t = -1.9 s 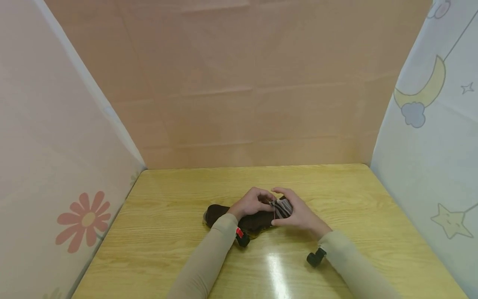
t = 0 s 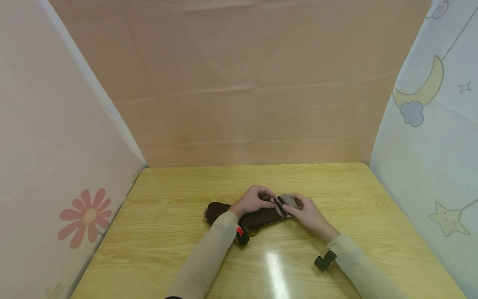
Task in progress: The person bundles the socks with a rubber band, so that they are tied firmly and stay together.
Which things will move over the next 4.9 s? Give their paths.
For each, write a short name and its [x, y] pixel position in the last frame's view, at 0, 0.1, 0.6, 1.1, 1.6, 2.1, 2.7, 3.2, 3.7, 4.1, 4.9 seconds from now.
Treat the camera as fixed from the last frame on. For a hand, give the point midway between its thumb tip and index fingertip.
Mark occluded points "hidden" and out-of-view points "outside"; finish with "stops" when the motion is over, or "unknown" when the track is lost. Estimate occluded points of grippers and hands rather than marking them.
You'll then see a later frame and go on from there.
left hand: [281, 204] [281, 204] [286, 204] [297, 205] [291, 200] [282, 196] [271, 202] [269, 206] [267, 207] stops
right hand: [288, 202] [290, 201] [292, 200] [293, 202] [292, 199] [290, 196] [276, 203] [271, 200] [272, 204] [281, 208] [288, 220]

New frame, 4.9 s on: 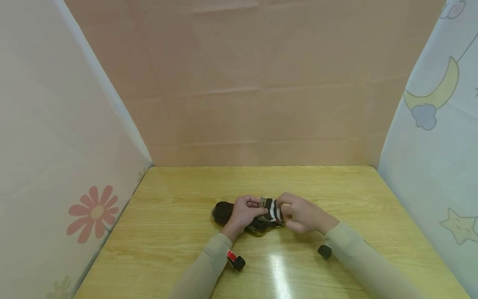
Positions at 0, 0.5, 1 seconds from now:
right hand: [293, 222] [300, 232] [296, 224]

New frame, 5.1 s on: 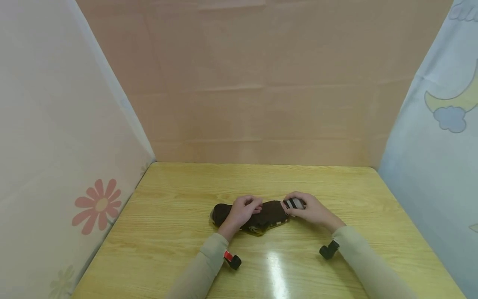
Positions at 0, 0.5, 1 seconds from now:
left hand: [266, 203] [260, 217] [238, 218]

